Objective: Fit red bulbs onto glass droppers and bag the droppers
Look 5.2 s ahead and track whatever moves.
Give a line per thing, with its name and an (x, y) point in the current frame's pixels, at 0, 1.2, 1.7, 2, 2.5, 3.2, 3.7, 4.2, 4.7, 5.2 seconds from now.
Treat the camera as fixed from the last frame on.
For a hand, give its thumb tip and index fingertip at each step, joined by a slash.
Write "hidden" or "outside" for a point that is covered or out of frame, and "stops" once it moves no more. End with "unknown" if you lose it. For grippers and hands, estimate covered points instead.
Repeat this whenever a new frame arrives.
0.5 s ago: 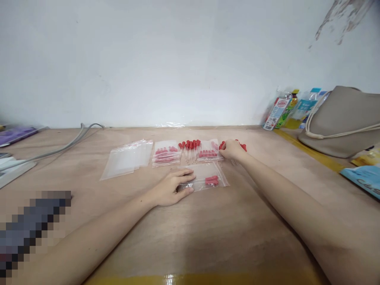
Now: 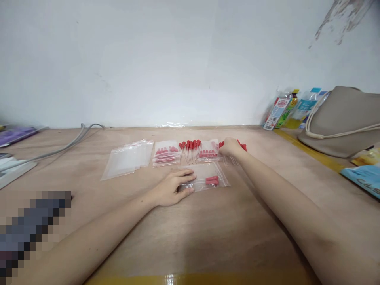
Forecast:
glass dropper with red bulb: hidden hidden hidden hidden hidden (240, 158) (229, 162) (216, 168) (205, 174) (205, 174)
right hand: (221, 150)/(223, 149) (218, 174)/(216, 172) (227, 156)/(227, 157) (223, 153)/(221, 154) (215, 152)/(220, 152) (227, 165)/(235, 150) (226, 159)/(232, 158) (221, 165)/(223, 163) (216, 168)/(218, 166) (222, 150)/(225, 151)

